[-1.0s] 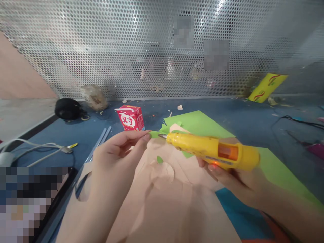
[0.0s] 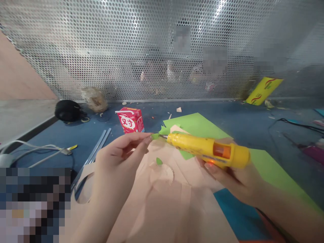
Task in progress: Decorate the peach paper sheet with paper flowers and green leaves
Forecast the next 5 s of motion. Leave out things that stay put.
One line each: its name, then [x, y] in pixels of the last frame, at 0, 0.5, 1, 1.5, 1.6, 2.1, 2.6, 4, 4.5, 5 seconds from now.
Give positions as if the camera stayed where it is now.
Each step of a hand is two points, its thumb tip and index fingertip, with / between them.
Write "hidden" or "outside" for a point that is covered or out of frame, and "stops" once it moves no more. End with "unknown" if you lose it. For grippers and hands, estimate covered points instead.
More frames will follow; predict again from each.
yellow hot glue gun: [209, 148] [196, 153] [192, 167] [195, 170] [195, 170] [204, 131] [245, 139] stops
small green paper leaf: [156, 136] [156, 136] [168, 148] [164, 162] [164, 162] [150, 144] [164, 147] hidden [127, 135] [103, 160]
left hand: [150, 139]/[151, 137] [149, 137]/[150, 135] [158, 144]/[162, 147] [157, 154]/[161, 154] [158, 153]/[160, 154] [142, 141]/[140, 142] [157, 144]/[156, 144] unknown
right hand: [205, 164]/[204, 160] [199, 168]/[197, 162] [198, 182]/[190, 166] [200, 183]/[191, 169] [200, 183]/[191, 168] [207, 139]/[208, 141] [230, 118]/[233, 127] [164, 182]/[173, 172] [169, 176]/[174, 172] [171, 175]/[179, 173]

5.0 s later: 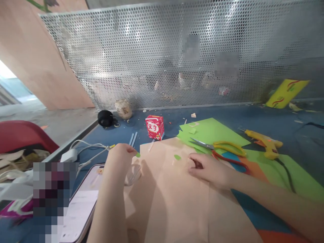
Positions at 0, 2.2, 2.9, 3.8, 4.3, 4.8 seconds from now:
small green paper leaf: [138, 155] [187, 138] [178, 148] [181, 158] stops
left hand: [134, 151]/[137, 154] [182, 136]/[186, 138] [176, 147]/[176, 148] [177, 155]/[180, 157] [179, 157]/[180, 158] [181, 152]/[181, 152]
right hand: [191, 170]/[198, 168] [189, 163]/[195, 167] [194, 156]/[202, 163] [191, 164]/[206, 168] stops

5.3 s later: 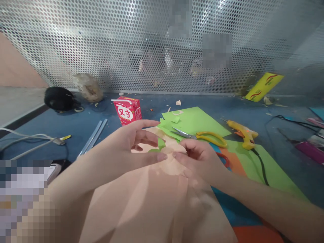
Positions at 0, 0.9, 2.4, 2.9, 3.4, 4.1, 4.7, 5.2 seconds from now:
small green paper leaf: [161, 144] [163, 142] [164, 141] [165, 143] [166, 144] [170, 140] stops
round peach paper cutout with a green leaf: [170, 158] [171, 154] [174, 152] [174, 152] [173, 152] [179, 149] stops
left hand: [165, 150]/[162, 124] [163, 135]/[156, 121] [173, 145]/[164, 124] [168, 147]/[165, 127] [169, 142]/[162, 120] [174, 142]/[168, 121] [171, 144]/[169, 121] [173, 145]/[170, 123]
right hand: [171, 153]/[186, 161] [173, 149]/[188, 158] [175, 149]/[189, 157] [174, 150]/[189, 159] [173, 148]/[186, 161] [177, 143]/[191, 155] [177, 146]/[190, 157] [178, 147]/[190, 158]

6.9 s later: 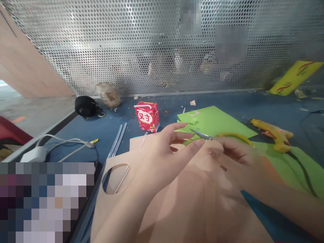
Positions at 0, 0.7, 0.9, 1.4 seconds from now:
round peach paper cutout with a green leaf: [209, 151] [208, 151] [208, 152] [202, 154]
left hand: [203, 140]/[190, 127] [202, 139]/[197, 134] [201, 139]/[196, 134] [183, 129]/[181, 128]

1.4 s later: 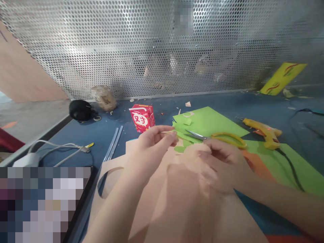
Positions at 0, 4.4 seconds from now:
small green paper leaf: [186, 144] [187, 135]
round peach paper cutout with a green leaf: [196, 155] [185, 149]
right hand: [198, 151]/[211, 161] [189, 149]/[194, 149]

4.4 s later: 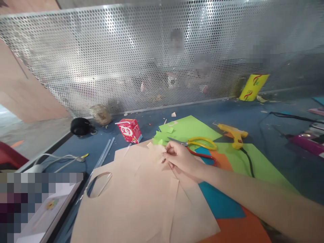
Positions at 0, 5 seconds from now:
small green paper leaf: [161, 142] [152, 157]
round peach paper cutout with a green leaf: [159, 154] [156, 169]
right hand: [162, 153]/[166, 153] [159, 162]/[163, 165]

